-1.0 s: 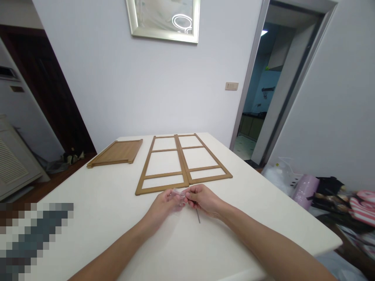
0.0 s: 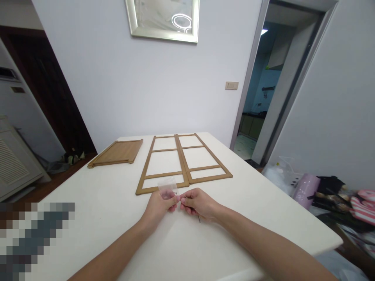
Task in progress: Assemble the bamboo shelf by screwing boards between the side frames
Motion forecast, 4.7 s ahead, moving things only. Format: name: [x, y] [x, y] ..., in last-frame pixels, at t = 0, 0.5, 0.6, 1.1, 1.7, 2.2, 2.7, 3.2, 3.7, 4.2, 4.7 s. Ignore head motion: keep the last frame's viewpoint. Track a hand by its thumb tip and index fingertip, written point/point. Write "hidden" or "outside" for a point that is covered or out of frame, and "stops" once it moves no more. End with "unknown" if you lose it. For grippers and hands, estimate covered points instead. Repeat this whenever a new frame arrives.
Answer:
small clear plastic bag: [169, 190] [172, 193] [173, 189] [173, 194] [173, 211] [173, 213] [171, 212] [170, 214] [167, 215] [169, 217] [172, 215]
bunch of metal screws: hidden hidden hidden hidden hidden hidden hidden [176, 200] [174, 205] [172, 210] [173, 213]
left hand: [182, 195]/[175, 199] [183, 201]/[178, 197] [181, 200]/[176, 194] [175, 192]/[173, 193] [173, 202]/[174, 200] [167, 204]/[172, 200] [166, 208]/[173, 202] [162, 212]/[164, 204] [162, 214]/[160, 210] [163, 213]/[166, 208] [164, 211]/[172, 210]
right hand: [178, 200]/[179, 205] [181, 198]/[183, 206] [181, 197]/[184, 204] [180, 200]/[183, 206] [187, 191]/[184, 196] [179, 199]/[179, 203] [179, 199]/[178, 202] [172, 195]/[169, 196] [172, 211]/[162, 208] [178, 204]/[164, 203] [187, 233]/[189, 228]

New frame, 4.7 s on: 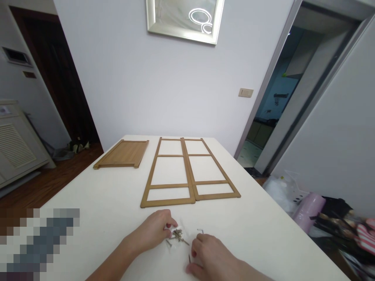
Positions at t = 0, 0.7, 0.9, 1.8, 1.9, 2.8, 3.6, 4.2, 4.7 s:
small clear plastic bag: [176, 237] [176, 238] [177, 238] [178, 236] [178, 236] [180, 240] [192, 242] [188, 233] [188, 233]
bunch of metal screws: [178, 235] [179, 237] [179, 236] [181, 237] [181, 237] [180, 239] [183, 242] [180, 236] [180, 236]
left hand: [168, 233]/[176, 231] [168, 232]/[177, 232] [169, 231]/[178, 232] [170, 230]/[179, 229] [174, 228]/[180, 225] [171, 231]/[180, 237] [182, 232]/[184, 239] [173, 242]/[176, 232] [162, 203]/[167, 200]
right hand: [193, 265]/[194, 258] [191, 253]/[186, 256] [191, 240]/[186, 243] [192, 235]/[189, 239] [192, 231]/[188, 236] [193, 236]/[189, 239] [212, 241]/[208, 244] [214, 230]/[215, 234] [220, 193]/[215, 193]

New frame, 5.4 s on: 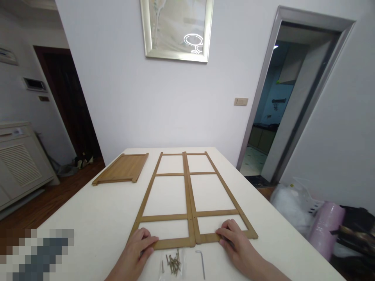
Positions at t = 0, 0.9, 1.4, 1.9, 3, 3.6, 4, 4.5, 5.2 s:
bamboo ladder-like side frame: [210, 191] [207, 187] stops
left hand: [153, 244]/[160, 240] [155, 230]/[160, 225] [169, 206]/[171, 205] [169, 205]/[171, 208] [172, 212]/[176, 210] [173, 210]/[176, 211] [175, 210]/[178, 210] [162, 201]/[162, 198] [141, 215]/[142, 212]
right hand: [222, 236]/[215, 236] [220, 203]/[217, 204] [217, 204]/[215, 205] [216, 204]/[214, 205] [214, 206]/[211, 203] [215, 204]/[210, 205] [216, 203]/[212, 203] [226, 198]/[226, 192] [238, 201]/[239, 206]

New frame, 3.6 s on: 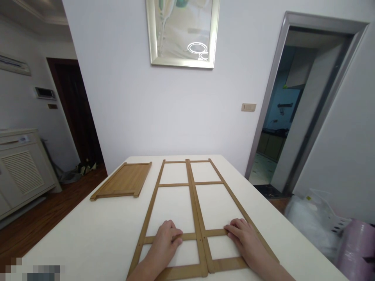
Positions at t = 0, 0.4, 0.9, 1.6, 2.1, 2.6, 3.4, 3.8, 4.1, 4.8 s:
bamboo ladder-like side frame: [217, 205] [218, 204] [218, 203] [218, 203] [230, 198] stops
left hand: [179, 237]/[183, 237] [181, 236]/[185, 237] [166, 225]/[166, 220] [142, 242]/[142, 238] [140, 238]/[141, 231] [146, 237]/[146, 232] [141, 242]/[143, 234] [144, 211]/[138, 215] [139, 194]/[133, 196] [138, 193]/[135, 197]
right hand: [229, 230]/[224, 231] [231, 229]/[225, 228] [242, 223]/[241, 214] [257, 225]/[258, 232] [268, 218]/[270, 225] [273, 220]/[273, 225] [272, 220]/[274, 226] [262, 216]/[262, 211] [253, 219]/[251, 213] [250, 219]/[249, 215]

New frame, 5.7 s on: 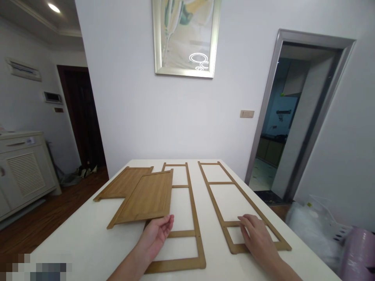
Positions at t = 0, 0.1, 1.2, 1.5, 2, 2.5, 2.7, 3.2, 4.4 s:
solid bamboo shelf board: [150, 196] [152, 197] [172, 216] [173, 217] [173, 219] [174, 216] stops
right hand: [240, 224]/[237, 219] [235, 226]/[231, 222] [193, 229]/[192, 226] [191, 229]/[191, 230] [197, 234]/[199, 236] [199, 231]/[199, 231] [200, 229]/[199, 228] [198, 228]/[199, 225] [200, 225]/[201, 225]

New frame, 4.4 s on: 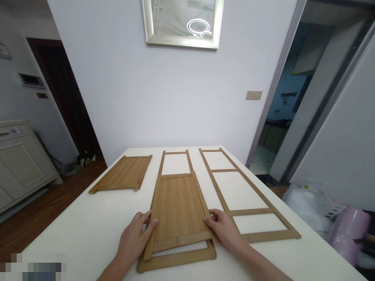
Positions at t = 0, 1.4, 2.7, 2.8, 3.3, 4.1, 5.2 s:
bamboo ladder-like side frame: [176, 169] [176, 169] [175, 198] [175, 195] [174, 194] [166, 183] hidden
solid bamboo shelf board: [179, 208] [231, 193] [238, 200] stops
left hand: [154, 217]/[152, 212] [150, 220]/[151, 214] [146, 231]/[142, 242] [144, 227]/[141, 237] [145, 223]/[140, 233] [133, 208]/[131, 205] unknown
right hand: [205, 216]/[206, 216] [258, 199]/[258, 197] [260, 209]/[258, 202] [250, 213]/[248, 205] [239, 223]/[234, 218] [238, 223]/[233, 219] [266, 207]/[270, 206]

